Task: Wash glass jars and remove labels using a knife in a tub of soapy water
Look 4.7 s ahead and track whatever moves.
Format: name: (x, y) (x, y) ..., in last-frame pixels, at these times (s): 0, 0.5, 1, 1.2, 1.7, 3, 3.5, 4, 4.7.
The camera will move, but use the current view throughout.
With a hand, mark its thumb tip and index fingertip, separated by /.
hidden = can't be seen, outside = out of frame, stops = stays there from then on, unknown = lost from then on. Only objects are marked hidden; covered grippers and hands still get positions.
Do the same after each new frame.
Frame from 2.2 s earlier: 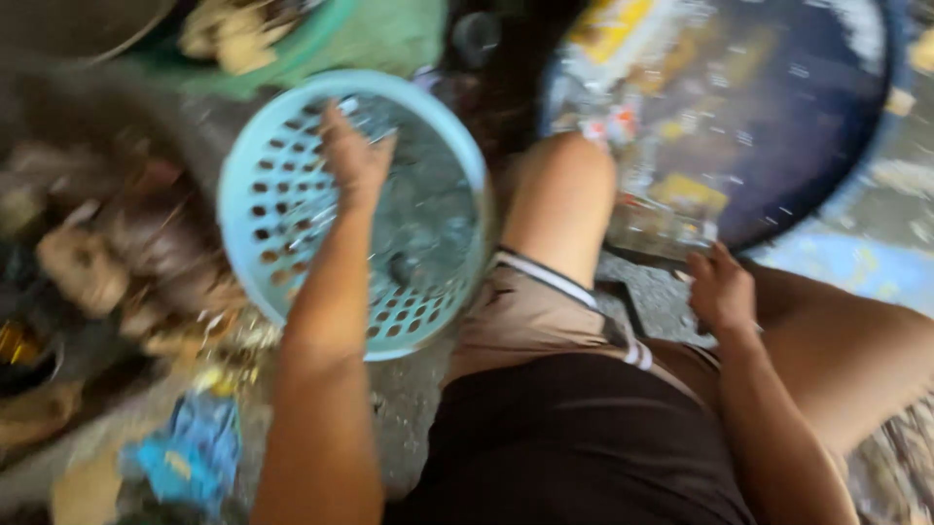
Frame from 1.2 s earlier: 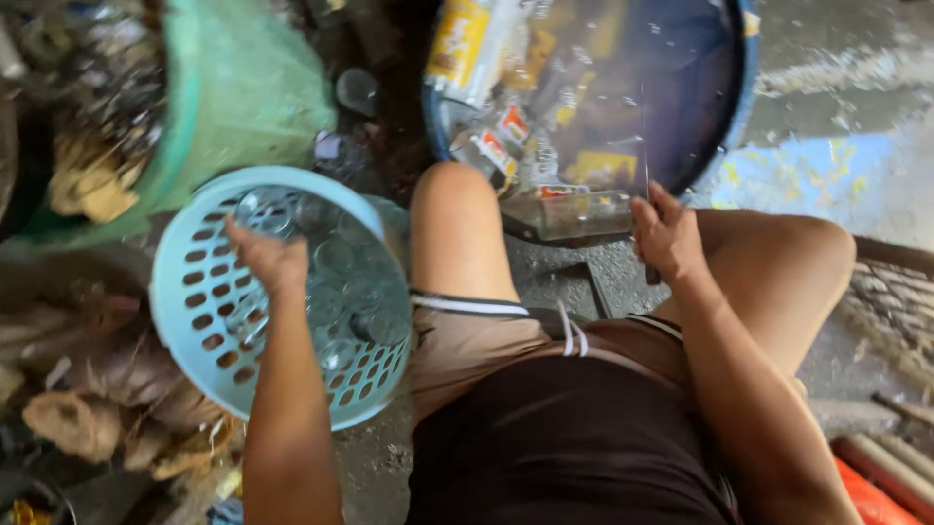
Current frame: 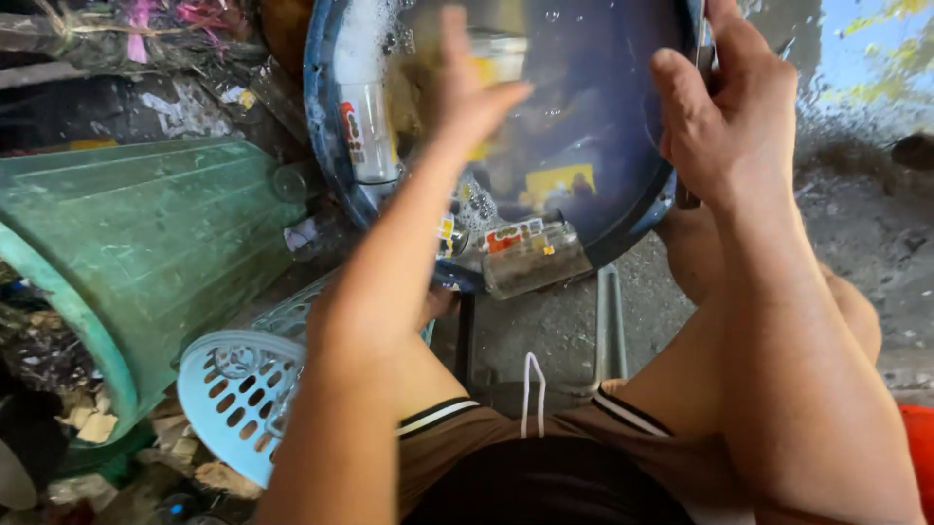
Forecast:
kitchen knife: (700, 58) (723, 51) (707, 54) (700, 64) hidden (723, 44) (579, 267) (519, 307) (422, 359)
glass jar with yellow label: (492, 76) (628, 101) (633, 99) (634, 95) (621, 102) stops
clear glass jar: (534, 262) (534, 262) (534, 262) (534, 262) (534, 262) (551, 84) (466, 151) (360, 224) (331, 293)
left hand: (528, 85)/(453, 6) (670, 81)/(601, 46) (655, 84)/(609, 52) (652, 107)/(616, 61) (534, 274)/(524, 215) (542, 76)/(546, 81) (464, 196)/(456, 167) (379, 306)/(333, 242) (343, 366)/(300, 316)
right hand: (658, 40)/(659, 19) (686, 57)/outside (668, 63)/outside (657, 66)/(706, 6) (645, 60)/(656, 142) (690, 51)/outside (553, 287)/(563, 223) (502, 319)/(498, 267) (423, 384)/(410, 344)

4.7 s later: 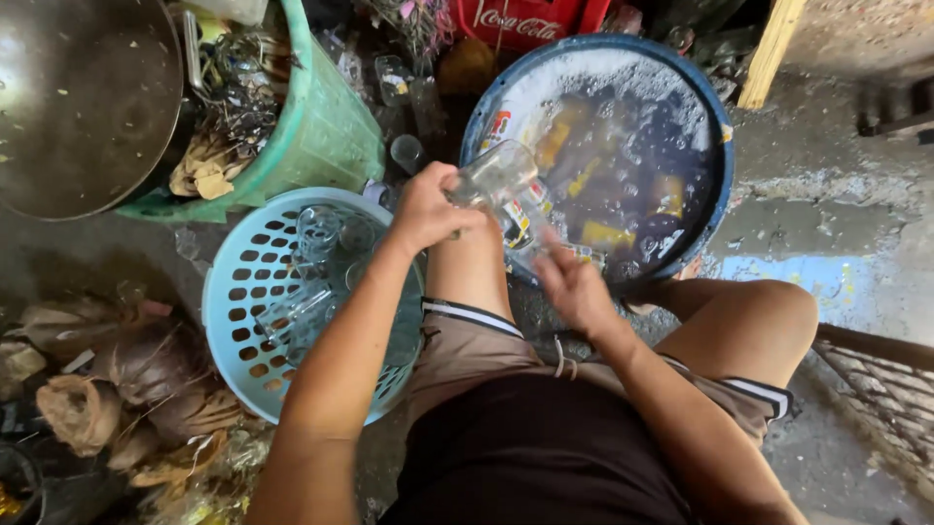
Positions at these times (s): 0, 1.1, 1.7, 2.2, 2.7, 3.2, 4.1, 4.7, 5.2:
kitchen knife: (543, 241) (602, 252) (612, 261) (614, 276) (697, 168) (749, 150) (747, 139) (737, 145) (633, 223)
clear glass jar: (493, 175) (222, 313) (274, 277) (301, 281) hidden hidden hidden hidden hidden
glass jar with yellow and red label: (607, 233) (607, 233) (607, 233) (607, 233) (607, 233) (607, 233) (618, 232) (625, 203) (598, 125)
left hand: (481, 221)/(462, 178) (236, 311)/(190, 296) (277, 272)/(221, 271) (285, 278)/(257, 281) (415, 158)/(397, 133) (590, 230)/(593, 228) (613, 235)/(599, 222) (620, 219)/(619, 175) (580, 145)/(586, 92)
right hand: (534, 259)/(535, 230) (602, 274)/(608, 285) (605, 283)/(614, 263) (606, 275)/(614, 292) (683, 164)/(686, 179) (733, 128)/(740, 143) (731, 131)/(745, 148) (719, 134)/(739, 156) (627, 220)/(636, 213)

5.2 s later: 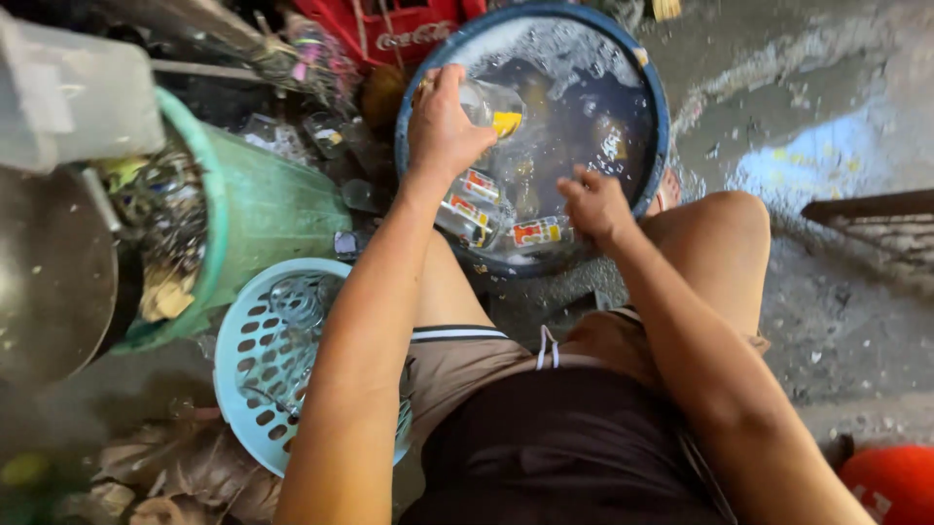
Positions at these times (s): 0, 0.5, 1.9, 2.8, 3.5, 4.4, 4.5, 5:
kitchen knife: (574, 182) (499, 195) (451, 221) (379, 247) (390, 227) (436, 228) (446, 209) (456, 205)
glass jar with yellow and red label: (489, 109) (436, 165) (407, 222) (404, 226) (407, 235) stops
left hand: (483, 133)/(465, 84) (427, 161)/(383, 136) (399, 254)/(365, 221) (396, 266)/(360, 231) (395, 276)/(365, 232) (399, 277)/(355, 232) (397, 276)/(354, 231) (396, 285)/(356, 236)
right hand: (563, 182)/(575, 171) (503, 218)/(498, 220) (467, 238)/(458, 224) (412, 294)/(400, 258) (448, 244)/(444, 238) (455, 273)/(455, 261) (455, 239)/(447, 208) (472, 244)/(453, 215)

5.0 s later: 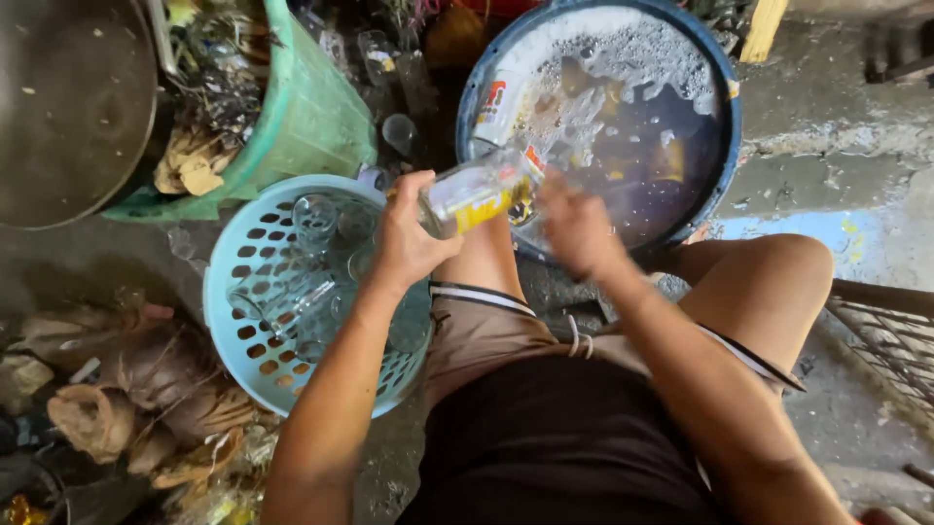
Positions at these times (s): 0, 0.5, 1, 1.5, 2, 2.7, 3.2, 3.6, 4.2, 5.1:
kitchen knife: (540, 175) (500, 199) (549, 173) (530, 183) (498, 196) (490, 198) (441, 213) (538, 173) (511, 177) (467, 197)
right hand: (541, 219)/(534, 184) (504, 242)/(507, 233) (548, 203)/(546, 179) (526, 211)/(522, 182) (510, 238)/(509, 209) (517, 259)/(510, 232) (462, 270)/(461, 232) (550, 209)/(540, 196) (515, 214)/(510, 182) (496, 263)/(472, 237)

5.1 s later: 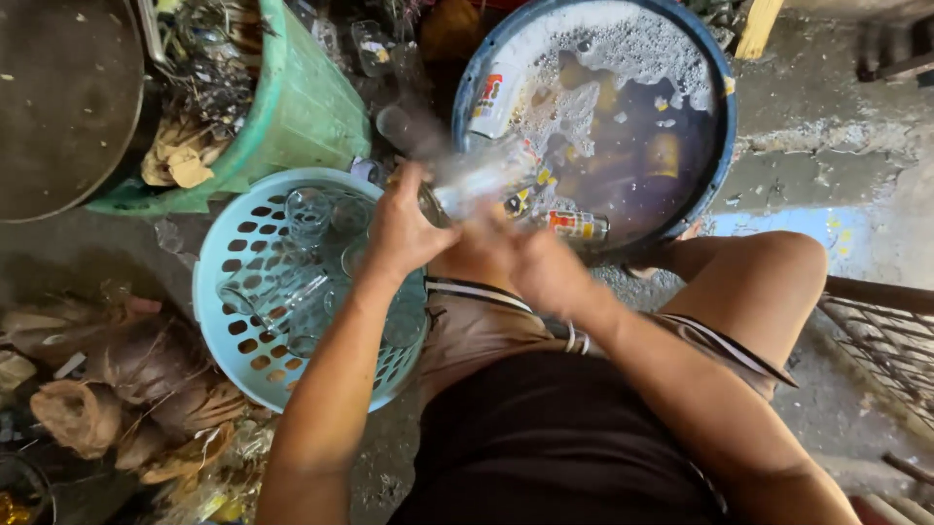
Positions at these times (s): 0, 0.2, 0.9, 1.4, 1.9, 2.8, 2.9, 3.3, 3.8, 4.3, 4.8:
kitchen knife: (464, 193) (507, 176) (530, 167) (518, 173) (516, 152) (520, 183) (469, 192) (548, 176) (534, 178) (639, 215) (648, 209)
glass jar with yellow and red label: (477, 181) (471, 181) (468, 177) (463, 184) (471, 186) (470, 175) (478, 176) (474, 175) (467, 184) (566, 150) (599, 130)
left hand: (459, 226)/(432, 176) (453, 224)/(430, 167) (449, 227)/(421, 166) (436, 232)/(415, 175) (448, 228)/(429, 171) (452, 226)/(425, 169) (448, 226)/(424, 172) (444, 197)/(424, 177) (463, 211)/(421, 153) (565, 166)/(556, 119) (594, 129)/(566, 155)
right hand: (492, 259)/(469, 233) (512, 212)/(509, 178) (528, 217)/(532, 177) (521, 218)/(515, 182) (524, 204)/(520, 166) (518, 227)/(513, 184) (494, 251)/(484, 207) (553, 209)/(549, 214) (544, 198)/(539, 216) (623, 222)/(618, 228) (633, 219)/(631, 222)

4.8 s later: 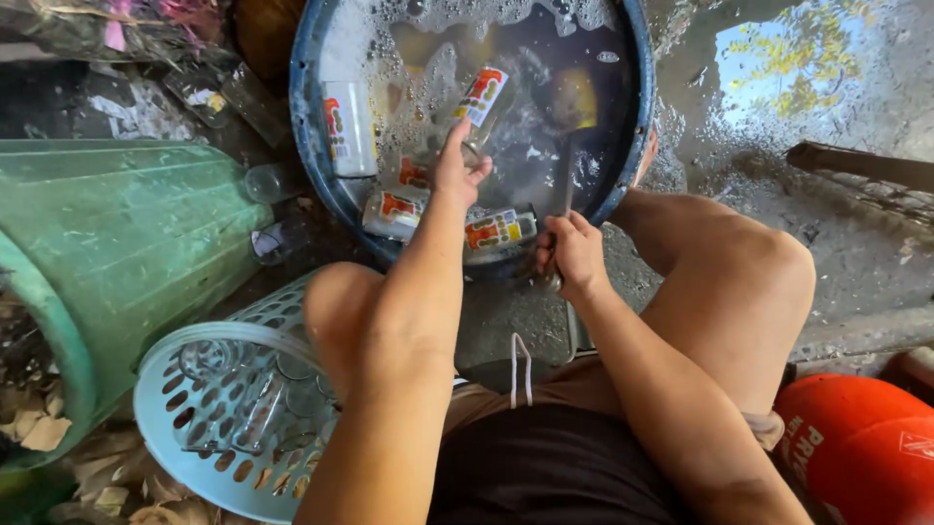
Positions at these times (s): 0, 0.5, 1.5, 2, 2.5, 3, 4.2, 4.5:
kitchen knife: (562, 201) (555, 193) (369, 329) (335, 305) (321, 296) (326, 287) (348, 310) (371, 277)
glass jar with yellow and red label: (480, 106) (472, 136) (332, 318) (327, 309) (329, 302) (328, 296) (315, 295) (321, 286)
left hand: (469, 117)/(459, 145) (488, 147)/(444, 130) (338, 355)/(270, 315) (329, 351)/(263, 321) (333, 342)/(263, 307) (334, 340)/(268, 300) (333, 338)/(261, 299) (336, 329)/(268, 289)
right hand: (549, 220)/(548, 224) (545, 222)/(541, 231) (386, 370)/(375, 338) (388, 354)/(372, 336) (378, 352)/(365, 303) (398, 345)/(369, 303) (368, 345)/(355, 305) (386, 325)/(381, 282)

